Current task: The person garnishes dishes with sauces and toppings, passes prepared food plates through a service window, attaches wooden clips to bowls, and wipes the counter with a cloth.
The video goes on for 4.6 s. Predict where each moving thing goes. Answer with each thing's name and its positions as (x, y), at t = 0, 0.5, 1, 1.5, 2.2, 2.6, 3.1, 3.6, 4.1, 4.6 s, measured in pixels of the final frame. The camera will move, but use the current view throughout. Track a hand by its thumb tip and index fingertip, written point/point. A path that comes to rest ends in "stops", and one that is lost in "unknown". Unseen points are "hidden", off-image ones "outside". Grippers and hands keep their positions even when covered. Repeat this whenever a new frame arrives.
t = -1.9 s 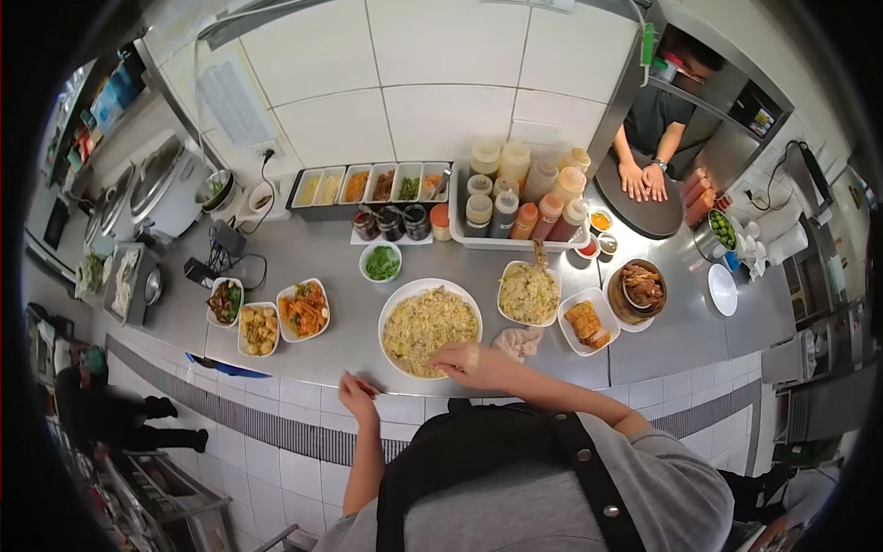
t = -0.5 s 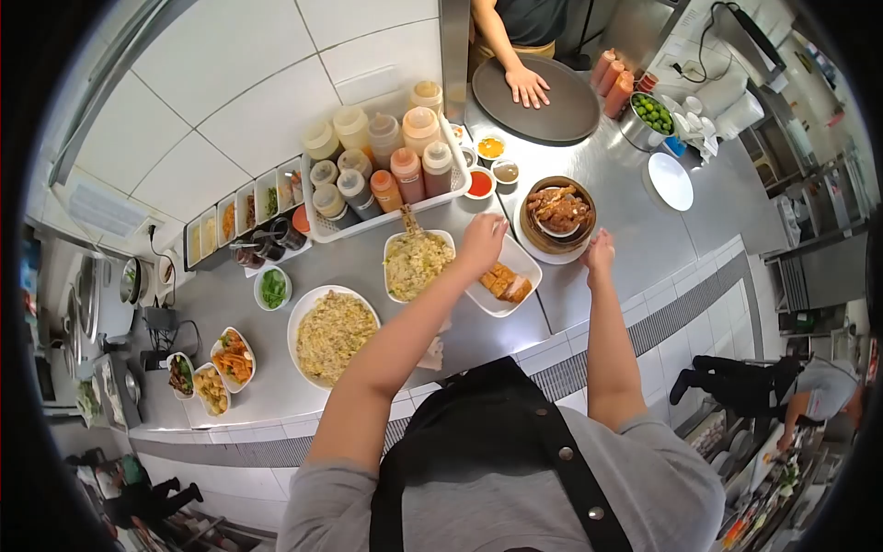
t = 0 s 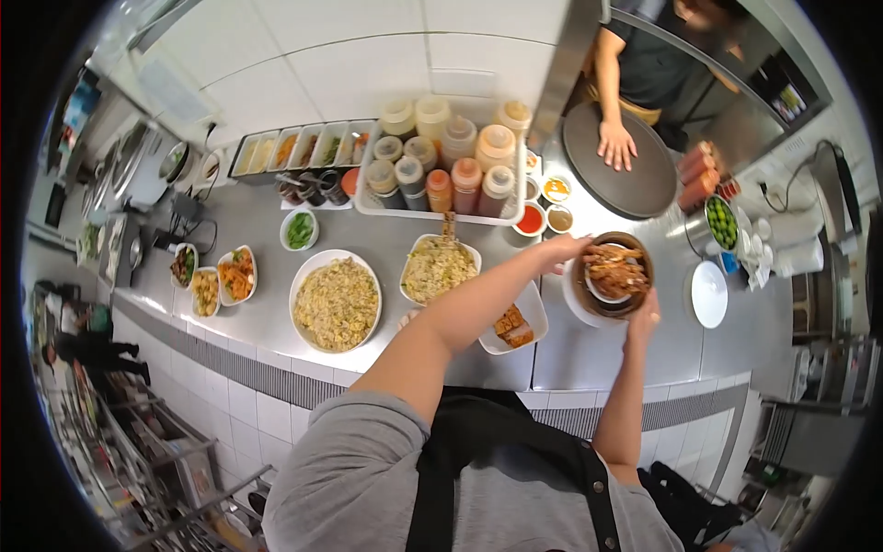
bamboo steamer of chicken feet on white plate: (613, 275) (456, 248) (253, 254) (262, 238) (267, 243) (267, 239) (265, 232) (277, 226) (275, 228) (268, 236)
small metal spoon: hidden hidden (304, 172) (310, 170) (284, 174) (302, 176) (304, 169) (242, 197) (246, 200) (276, 167)
left hand: (592, 238)/(585, 244) (386, 219)/(422, 224) (225, 266)/(235, 254) (226, 251)/(244, 242) (230, 259)/(250, 249) (232, 254)/(251, 244) (230, 246)/(250, 235) (242, 240)/(259, 227) (240, 242)/(258, 230) (230, 250)/(250, 241)
right hand: (650, 291)/(647, 286) (520, 230)/(523, 226) (308, 172)/(310, 160) (315, 167)/(322, 163) (287, 166)/(289, 163) (308, 165)/(311, 166) (317, 154)/(319, 157) (248, 176)/(253, 177) (253, 177)/(257, 178) (290, 147)/(292, 148)

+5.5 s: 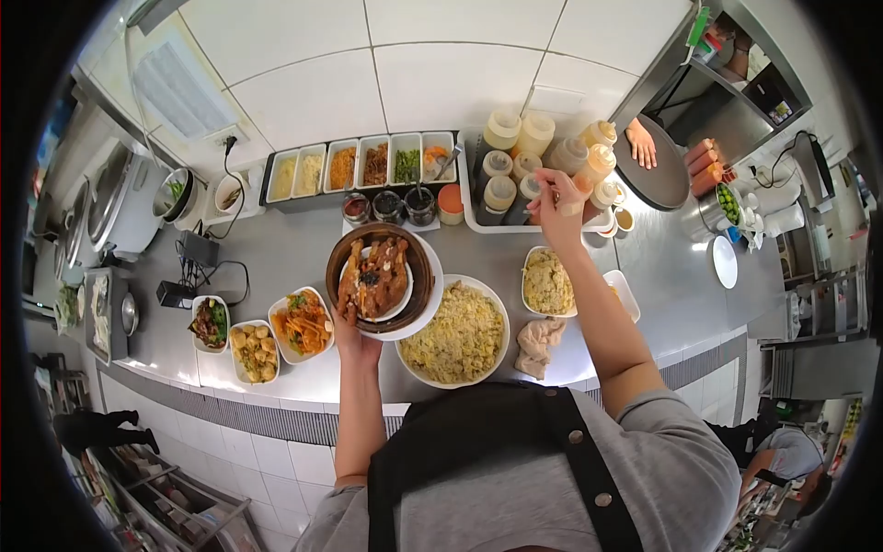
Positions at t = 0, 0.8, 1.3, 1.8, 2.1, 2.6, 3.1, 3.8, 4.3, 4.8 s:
bamboo steamer of chicken feet on white plate: (379, 279) (412, 270) (419, 262) (422, 261) (420, 259) (401, 273) (408, 270) (435, 257) (433, 260) (421, 272)
squeeze bottle of dark sauce: (495, 201) (480, 193) (444, 218) (447, 220) (488, 183) (492, 201) stops
squeeze bottle of reddish-brown sauce: (596, 203) (596, 203) (596, 203) (596, 203) (596, 203) (596, 203) (600, 202) (473, 214) (514, 206) (609, 197)
left hand: (343, 297)/(349, 280) (344, 297)/(369, 280) (348, 288)/(373, 272) (351, 283)/(381, 267) (356, 279)/(383, 263) (358, 290)/(370, 271) (352, 288)/(376, 274) (370, 272)/(397, 259) (373, 273)/(400, 264) (378, 282)/(396, 268)
right hand: (536, 191)/(537, 173) (468, 212)/(475, 178) (468, 228)/(417, 210) (464, 227)/(419, 212) (478, 210)/(473, 164) (491, 215)/(507, 180) (585, 207)/(615, 190) (494, 207)/(455, 201) (523, 232)/(497, 185) (603, 205)/(623, 186)

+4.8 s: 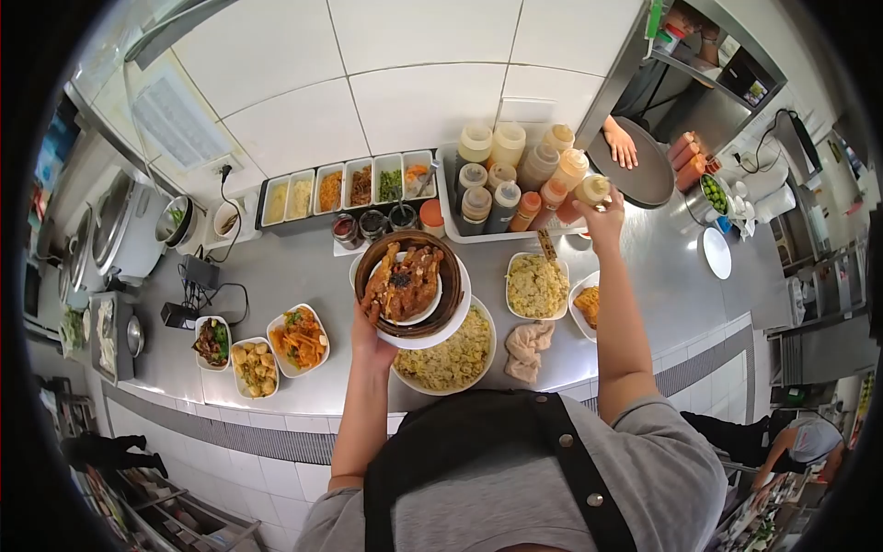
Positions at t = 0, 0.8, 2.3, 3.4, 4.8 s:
bamboo steamer of chicken feet on white plate: (408, 284) (538, 298) (683, 237) stops
white bowl of golden fried pieces: (254, 368) (254, 368) (254, 368) (246, 378) (681, 290)
left hand: (363, 293)/(381, 280) (512, 294)/(535, 285) (473, 404)/(485, 411) (256, 409)/(251, 398) (663, 288)/(666, 279)
right hand: (576, 205)/(595, 185) (609, 298)/(596, 289) (692, 264)/(689, 262) (699, 221)/(702, 206) (758, 275)/(733, 265)

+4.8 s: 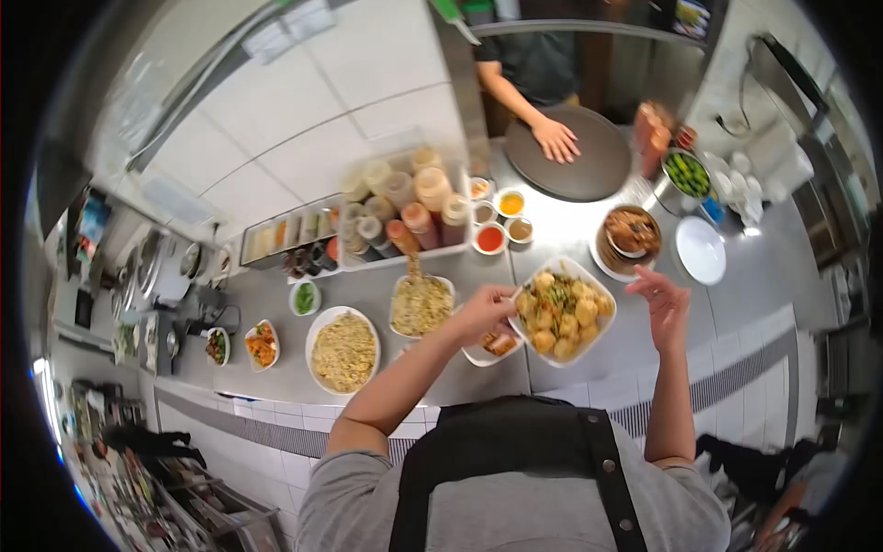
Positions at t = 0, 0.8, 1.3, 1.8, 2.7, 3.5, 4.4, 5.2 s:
white bowl of golden fried pieces: (563, 312) (578, 284) (580, 277) stops
large round plate of fried rice: (344, 351) (344, 351) (344, 351) (344, 351) (344, 333) (635, 336) (662, 300) (643, 299)
white dish of sliced pork belly: (493, 342) (493, 342) (493, 342) (493, 342) (487, 321) (483, 302) stops
left hand: (516, 311)/(533, 299) (550, 277)/(563, 272) (484, 302)/(483, 274) (361, 391)/(375, 393) (341, 387)/(341, 371) (597, 348)/(605, 347) (239, 385)/(246, 383) (226, 358)/(229, 357)
right hand: (687, 286)/(640, 273) (648, 306)/(643, 307) (632, 278)/(626, 271) (664, 282)/(671, 275) (514, 344)/(522, 327) (683, 351)/(666, 338) (694, 328)/(680, 323) (467, 377)/(468, 370)

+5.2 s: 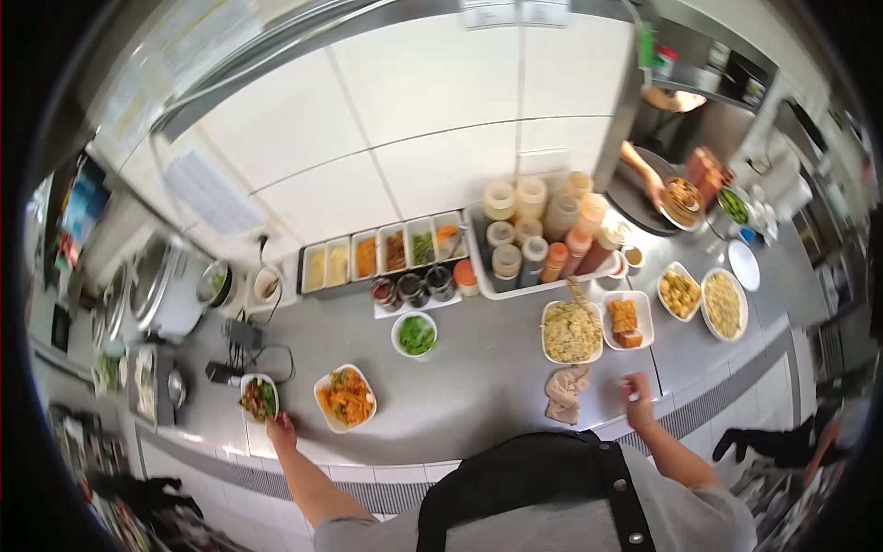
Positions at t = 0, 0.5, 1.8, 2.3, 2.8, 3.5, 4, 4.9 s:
white bowl of beef and broccoli: (258, 399) (258, 432) (459, 412) (455, 403) (461, 394) (457, 409) (460, 411) (709, 332)
white bowl of orange stir-fry: (345, 397) (345, 397) (345, 397) (345, 397) (345, 397) (345, 397) (346, 397) (443, 409)
pale pink cloth: (566, 393) (564, 393) (517, 377) (514, 383) (517, 387) (496, 332) stops
left hand: (272, 413)/(276, 411) (271, 447)/(281, 449) (434, 428)/(440, 427) (454, 431)/(462, 429) (483, 418)/(488, 432) (437, 444)/(444, 458) (339, 424)/(350, 429) (420, 430)/(427, 437)
right hand: (626, 390)/(627, 382) (562, 427)/(555, 416) (483, 370)/(487, 369) (499, 391)/(502, 396) (497, 421)/(499, 418) (505, 362)/(500, 351) (495, 411)/(487, 400) (711, 350)/(706, 340)

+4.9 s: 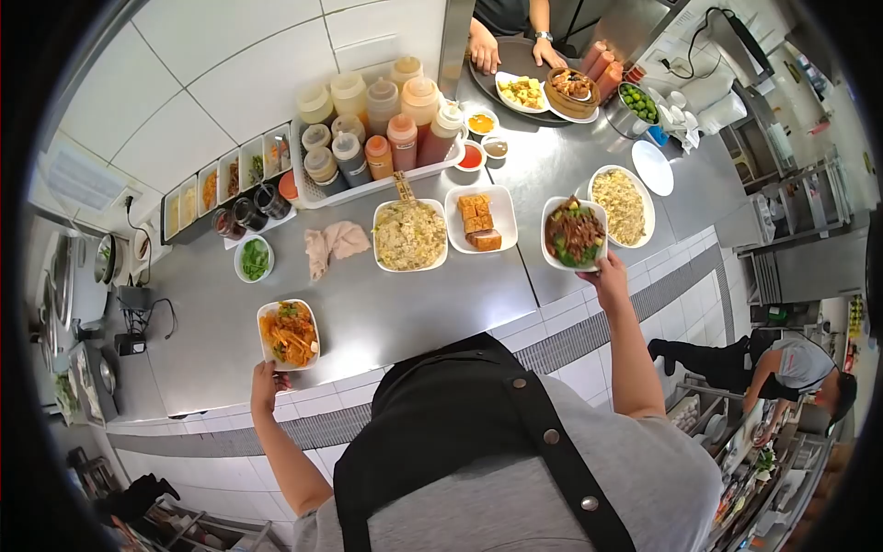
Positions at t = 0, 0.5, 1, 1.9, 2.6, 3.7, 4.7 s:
white bowl of beef and broccoli: (574, 233) (547, 176) (400, 92) stops
white bowl of orange stir-fry: (288, 334) (293, 329) (291, 328) (297, 339) (297, 340) (296, 320) (293, 307)
pale pink cloth: (334, 246) (334, 246) (334, 246) (301, 272) (319, 295) (337, 332) (336, 342)
left hand: (271, 360)/(281, 366) (269, 350)/(271, 347) (264, 345)/(266, 340) (268, 332)/(272, 321) (269, 337)/(271, 325) (274, 337)/(274, 324) (281, 333)/(277, 326)
right hand: (597, 257)/(590, 245) (553, 198)/(557, 188) (542, 182)/(555, 173) (307, 298)/(312, 295) (328, 318)/(334, 313) (335, 327)/(326, 322) (326, 336)/(319, 333)

